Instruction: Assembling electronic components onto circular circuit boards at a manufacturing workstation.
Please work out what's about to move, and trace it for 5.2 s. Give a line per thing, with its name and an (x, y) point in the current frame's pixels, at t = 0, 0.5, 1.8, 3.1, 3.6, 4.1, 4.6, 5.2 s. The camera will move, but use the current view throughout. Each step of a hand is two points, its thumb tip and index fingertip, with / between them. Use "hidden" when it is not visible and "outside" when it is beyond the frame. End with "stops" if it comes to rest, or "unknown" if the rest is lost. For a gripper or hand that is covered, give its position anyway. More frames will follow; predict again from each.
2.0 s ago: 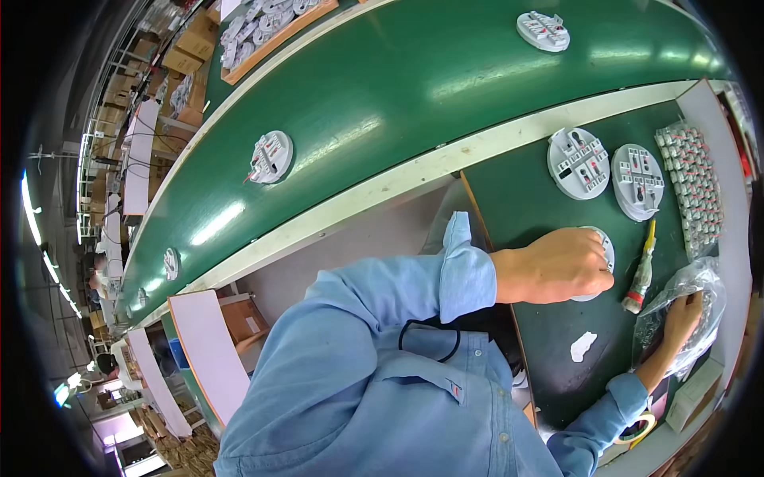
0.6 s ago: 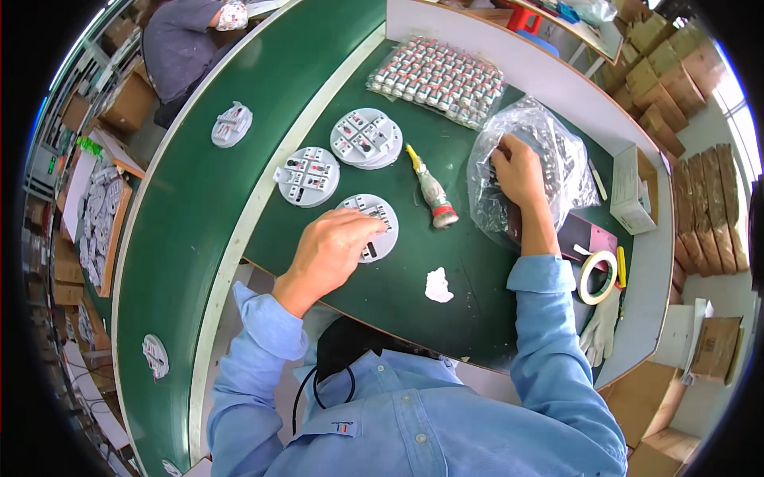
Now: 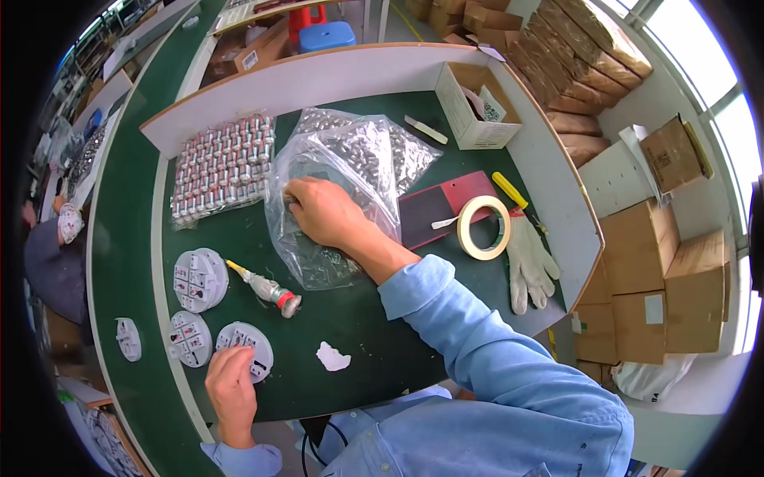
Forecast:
round gray plastic circuit housing: (245, 352) (240, 356) (103, 284) stops
round gray plastic circuit housing: (128, 339) (128, 339) (142, 377) (267, 354) stops
small motor with red wires: hidden hidden hidden hidden hidden hidden (244, 182) (304, 348)
left hand: (246, 360)/(246, 352) (278, 371)/(224, 338) (128, 354)/(129, 351) (302, 376)/(243, 345) (303, 378)/(245, 349) (303, 379)/(243, 347) (304, 376)/(240, 344) (297, 386)/(231, 348)
right hand: (293, 205)/(292, 198) (286, 337)/(239, 294) (486, 83)/(493, 79) (293, 359)/(279, 354) (290, 364)/(280, 353) (244, 171)/(254, 145) (250, 187)/(249, 158) (338, 350)/(320, 335)

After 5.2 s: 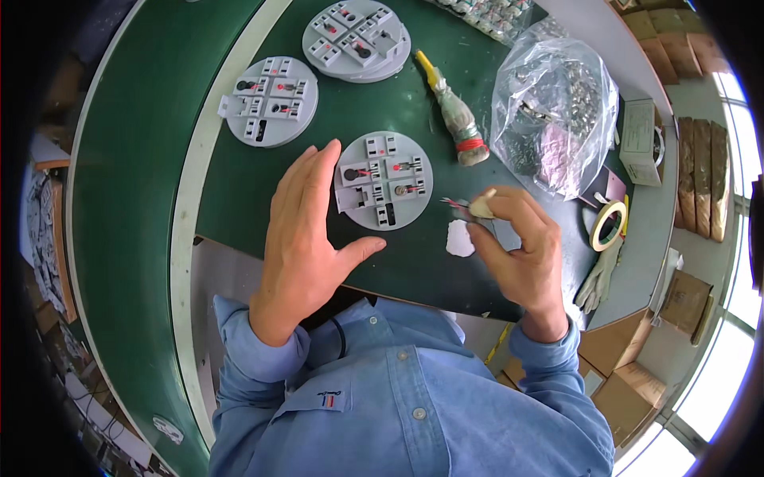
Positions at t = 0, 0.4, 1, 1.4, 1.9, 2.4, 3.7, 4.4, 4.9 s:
round gray plastic circuit housing: (383, 180) (382, 172) (383, 166) (379, 169) (385, 175) (388, 162) (379, 165) stops
glue bottle with yellow tip and red band: (455, 113) (455, 113) (455, 113) (455, 113) (505, 103) (400, 215) (493, 133) (472, 131) (472, 131)
small motor with red wires: (468, 209) hidden hidden hidden (353, 190) (353, 190) (353, 190) hidden hidden
left hand: (375, 241)/(336, 145) (368, 226)/(337, 142) (376, 224)/(341, 140) (373, 226)/(337, 145) (375, 230)/(344, 146) (375, 222)/(343, 146) (369, 208)/(338, 139) (391, 180)/(402, 163) (370, 212)/(377, 143)
right hand: (473, 231)/(479, 205) (380, 222)/(364, 201) (381, 215)/(363, 200) (380, 203)/(378, 182) (476, 152)/(487, 131) (363, 221)/(367, 183) (465, 176)/(484, 147) (391, 220)/(409, 129) (539, 93)/(544, 77)

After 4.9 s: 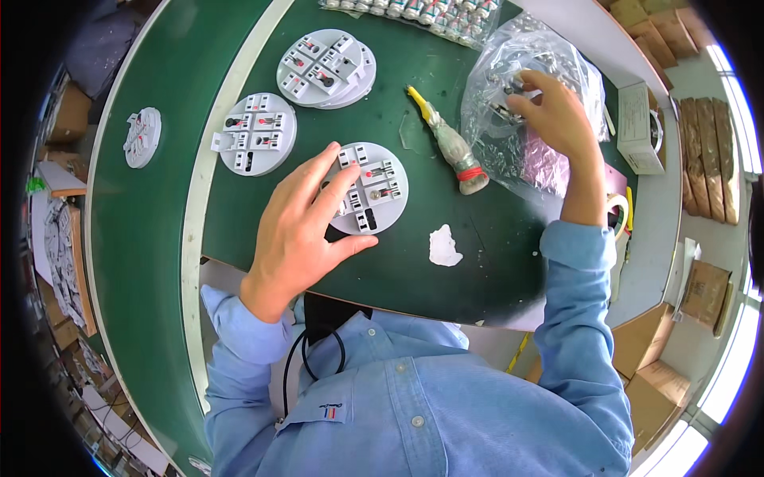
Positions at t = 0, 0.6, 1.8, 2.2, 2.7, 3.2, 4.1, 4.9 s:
round gray plastic circuit housing: (142, 137) (142, 137) (142, 137) (142, 137) (142, 137) (142, 137) (170, 233) (335, 177)
round gray plastic circuit housing: (363, 188) (335, 201) (329, 209) (331, 208) (331, 204) (167, 150) (128, 144) (128, 144)
left hand: (356, 230)/(352, 166) (305, 163)/(323, 208) (297, 170)/(305, 217) (298, 172)/(309, 217) (303, 174)/(323, 206) (185, 154)/(191, 152) (132, 225)/(132, 216) (358, 231)/(311, 160)
right hand: (519, 93)/(524, 77) (501, 83)/(508, 84) (516, 79)/(517, 69) (514, 80)/(514, 70) (509, 86)/(511, 76) (527, 92)/(527, 83) (519, 85)/(524, 76) (369, 213)/(359, 196)

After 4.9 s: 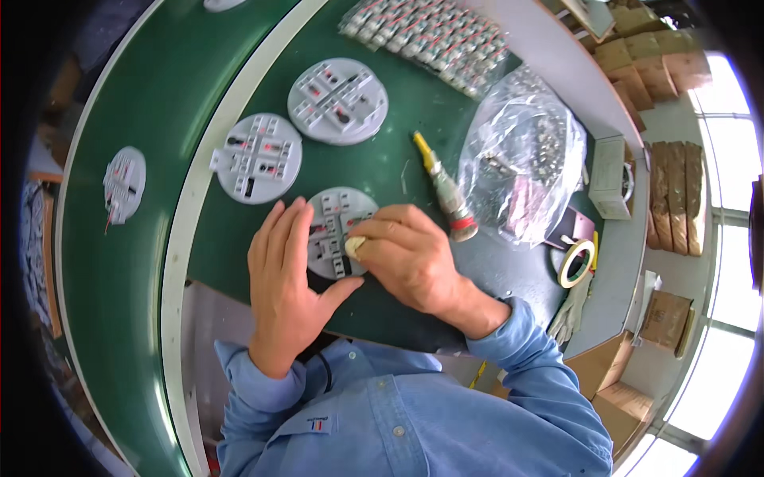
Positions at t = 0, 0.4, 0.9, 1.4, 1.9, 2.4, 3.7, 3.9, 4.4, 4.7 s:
round gray plastic circuit housing: (343, 233) (345, 232) (347, 230) (347, 224) (346, 218) (346, 222) (348, 200) (347, 199) (351, 210) (349, 204)
glue bottle with yellow tip and red band: (448, 191) (448, 191) (448, 191) (448, 191) (448, 191) (448, 191) (448, 191) (448, 191) (448, 191) (457, 164)
small motor with red wires: hidden hidden hidden hidden hidden (427, 107) hidden hidden (325, 229) (325, 229)
left hand: (353, 275)/(311, 205) (353, 277)/(313, 208) (356, 273)/(313, 206) (351, 266)/(317, 202) (349, 259)/(316, 202) (352, 263)/(314, 201) (344, 246)/(298, 184) (345, 244)/(299, 185) (343, 249)/(302, 189) (341, 243)/(301, 185)
right hand: (365, 258)/(359, 244) (385, 217)/(387, 190) (437, 61)/(461, 49) (454, 59)/(475, 47) (439, 52)/(472, 33) (432, 114)/(436, 75) (338, 249)/(317, 235) (338, 254)/(317, 239) (377, 215)/(378, 187) (435, 201)/(459, 168)

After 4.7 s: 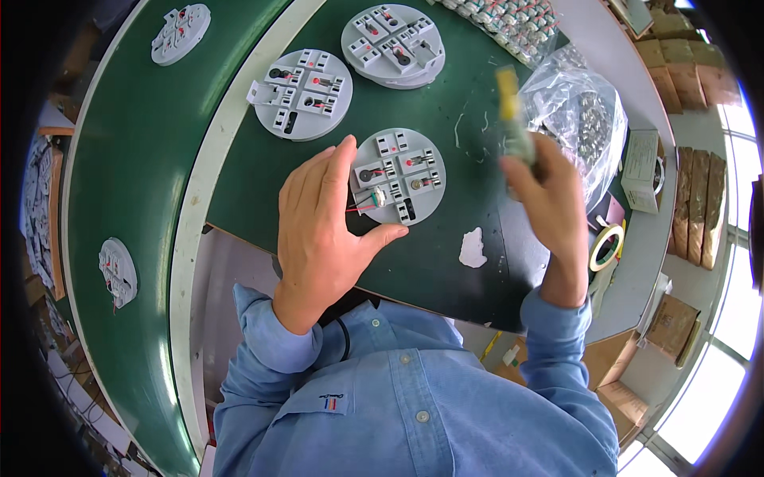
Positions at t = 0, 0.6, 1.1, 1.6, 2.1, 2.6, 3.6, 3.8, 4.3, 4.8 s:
round gray plastic circuit housing: (398, 176) (397, 167) (392, 172) (396, 172) (390, 182) (402, 168) (429, 155) (416, 160) (422, 166) (416, 170)
glue bottle with yellow tip and red band: (516, 134) (406, 217) (448, 178) (491, 145) (447, 182) (496, 108) hidden hidden hidden hidden
left hand: (383, 226)/(351, 137) (389, 222)/(354, 141) (381, 222)/(355, 136) (388, 226)/(358, 140) (389, 236)/(357, 152) (412, 201)/(414, 151) (457, 187)/(453, 180) (450, 193)/(448, 187) (432, 197)/(442, 178) (424, 198)/(435, 179)
right hand: (494, 175)/(513, 142) (386, 225)/(387, 188) (416, 195)/(438, 149) (446, 168)/(464, 131) (422, 200)/(441, 159) (467, 185)/(507, 113) (418, 212)/(450, 113) (417, 218)/(443, 120) (417, 220)/(444, 119) (411, 230)/(433, 125)

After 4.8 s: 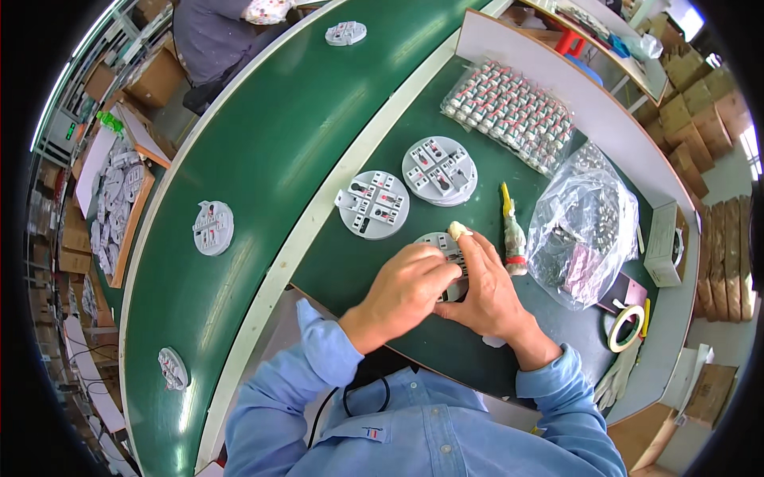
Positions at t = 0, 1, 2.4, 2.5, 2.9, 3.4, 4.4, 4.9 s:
round gray plastic circuit housing: (442, 262) (458, 293) (435, 288) (435, 288) (435, 286) (435, 287) (227, 200) (230, 209)
round gray plastic circuit housing: (212, 228) (212, 228) (212, 228) (212, 228) (212, 228) (212, 228) (212, 228) (179, 309)
left hand: (445, 283)/(452, 271) (419, 310)/(438, 275) (411, 268)/(413, 269) (411, 268)/(413, 269) (408, 267)/(412, 267) (409, 268)/(412, 267) (243, 227)/(225, 207) (174, 277)/(176, 276)
right hand: (438, 303)/(456, 230) (448, 333)/(467, 237) (577, 199)/(575, 189) (576, 200)/(573, 190) (559, 211)/(559, 205) (551, 217)/(555, 221) (584, 193)/(586, 184) (585, 194)/(588, 183)

